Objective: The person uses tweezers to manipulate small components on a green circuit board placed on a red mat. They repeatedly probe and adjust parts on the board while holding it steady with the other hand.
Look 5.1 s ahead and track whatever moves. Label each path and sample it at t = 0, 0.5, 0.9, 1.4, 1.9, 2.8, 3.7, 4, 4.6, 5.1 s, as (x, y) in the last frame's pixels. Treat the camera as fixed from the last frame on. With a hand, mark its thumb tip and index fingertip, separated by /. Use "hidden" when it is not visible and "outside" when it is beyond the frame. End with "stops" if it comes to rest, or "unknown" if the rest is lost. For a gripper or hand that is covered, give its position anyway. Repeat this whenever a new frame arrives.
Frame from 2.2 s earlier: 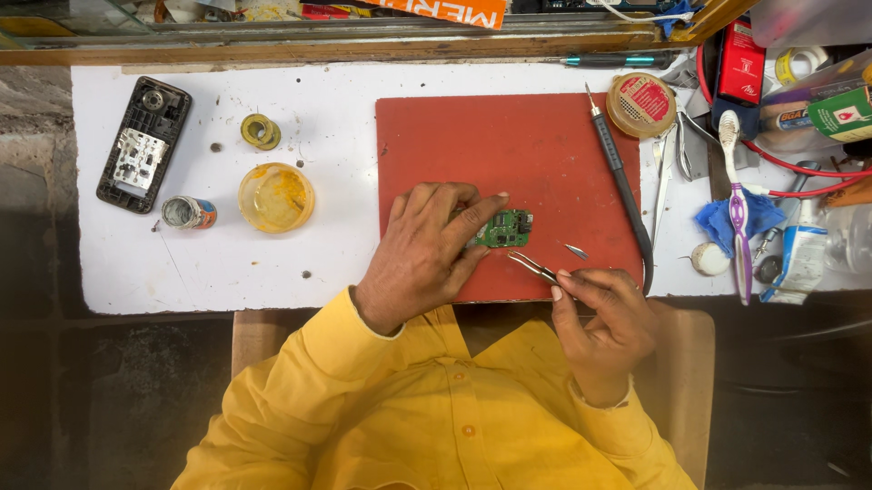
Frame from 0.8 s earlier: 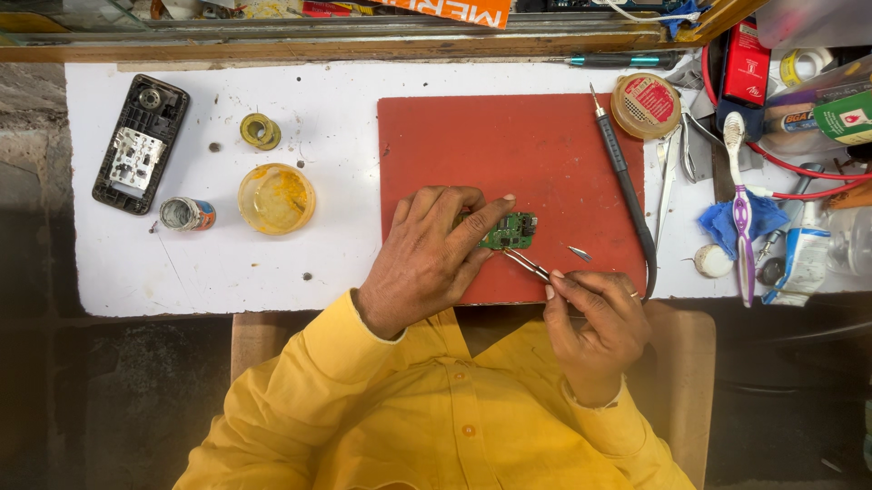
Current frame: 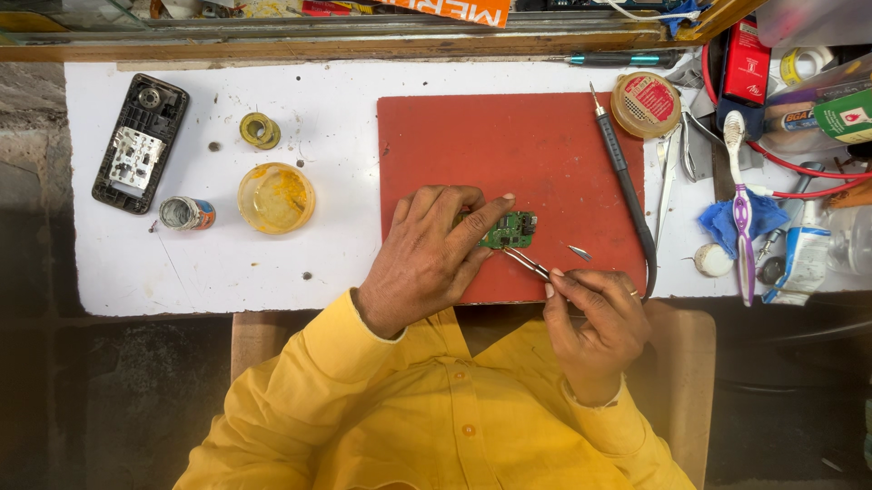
curved metal tweezers: (544, 274) (544, 272) (544, 273) (562, 269) (561, 267) (571, 259) (556, 251) stops
left hand: (487, 252)/(507, 197) (488, 251)/(507, 197) (487, 252)/(506, 196) (482, 253)/(503, 192) (484, 252)/(496, 214) (486, 249)/(491, 190) (487, 250)/(494, 195) (485, 251)/(492, 198) stops
right hand: (553, 282)/(558, 271) (552, 279)/(558, 271) (555, 283)/(560, 273) (568, 283)/(579, 268) (568, 282)/(580, 267) (580, 271)/(590, 257) (570, 261)/(572, 247) stops

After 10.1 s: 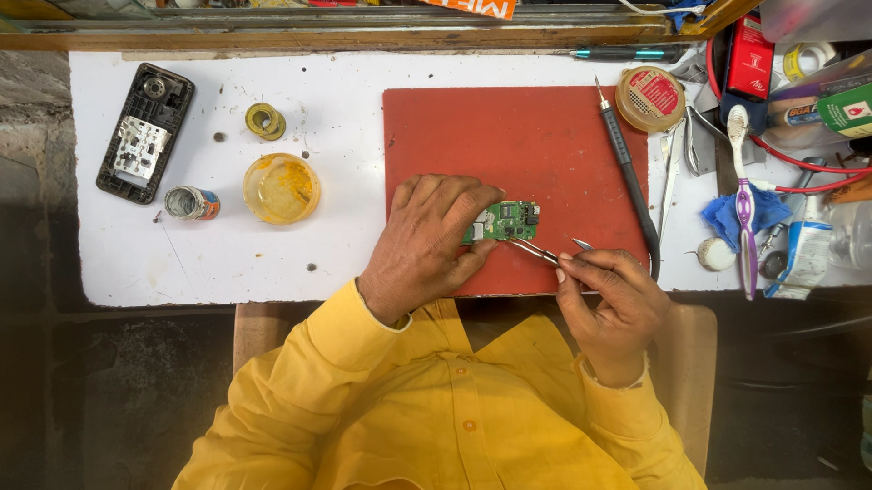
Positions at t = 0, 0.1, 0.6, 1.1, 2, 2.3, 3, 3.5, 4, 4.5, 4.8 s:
curved metal tweezers: (552, 259) (552, 258) (556, 260) (554, 260) (567, 254) (568, 253) (567, 253) (559, 244) (592, 246) (628, 262) (628, 265)
right hand: (564, 264)/(568, 257) (565, 265)/(568, 256) (566, 269)/(571, 258) (566, 267)/(570, 258) (577, 263)/(584, 251) (579, 261)/(587, 249) (578, 261)/(585, 249) (571, 254)/(575, 240) (597, 254)/(611, 239) (644, 281)/(653, 260) (659, 279)/(656, 268)

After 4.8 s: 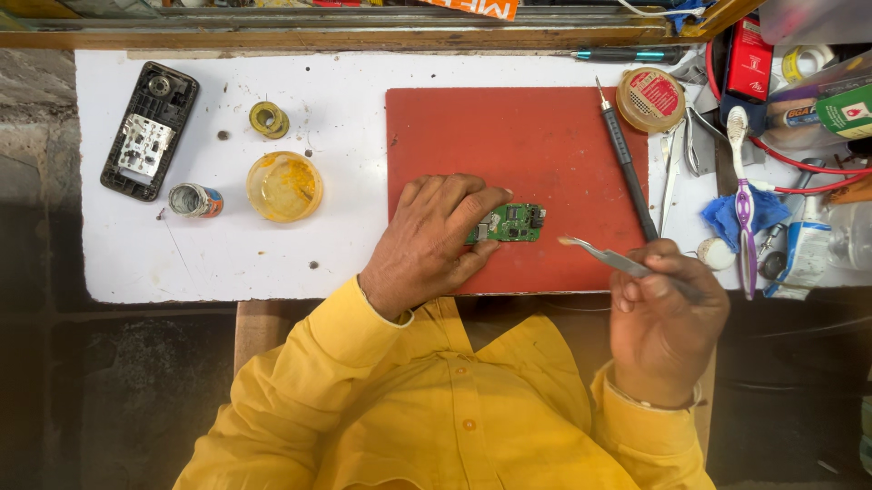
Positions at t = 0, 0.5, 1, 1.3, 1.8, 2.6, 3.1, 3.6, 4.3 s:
curved metal tweezers: (628, 265) (631, 260) (601, 268) (592, 267) (589, 263) (598, 273) (565, 297) stops
right hand: (659, 279)/(656, 268) (649, 279)/(643, 254) (582, 258)/(588, 249) (568, 255)/(572, 245) (564, 252)/(569, 242) (580, 264)/(587, 253) (550, 288)/(563, 279) (546, 283)/(557, 278) (545, 282)/(555, 275)

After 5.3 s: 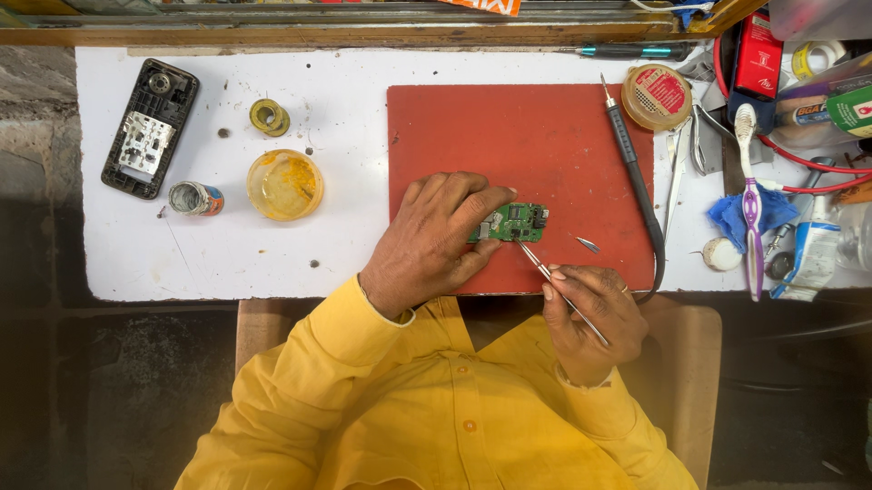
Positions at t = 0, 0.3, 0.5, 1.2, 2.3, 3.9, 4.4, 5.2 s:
curved metal tweezers: (563, 294) (563, 294) (563, 294) (581, 288) (600, 281) (611, 271) stops
left hand: (494, 247)/(506, 196) (494, 247)/(506, 196) (494, 247)/(506, 196) (492, 244)/(505, 188) (497, 240)/(504, 185) (496, 245)/(499, 179) (496, 246)/(499, 184) (494, 248)/(505, 185)
right hand: (548, 279)/(559, 273) (548, 279)/(559, 273) (548, 280)/(559, 273) (567, 278)/(577, 269) (585, 275)/(600, 262) (598, 265)/(610, 252) stops

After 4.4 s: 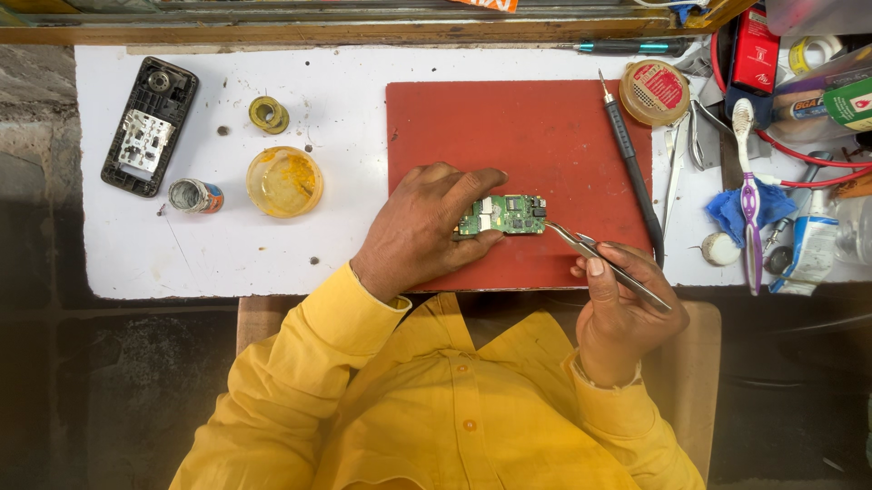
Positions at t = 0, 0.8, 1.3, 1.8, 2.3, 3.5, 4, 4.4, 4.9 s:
curved metal tweezers: (610, 265) (606, 263) (593, 261) (587, 260) stops
right hand: (595, 259)/(607, 246) (592, 257)/(605, 244) (578, 256)/(588, 241) (570, 255)/(581, 240) stops

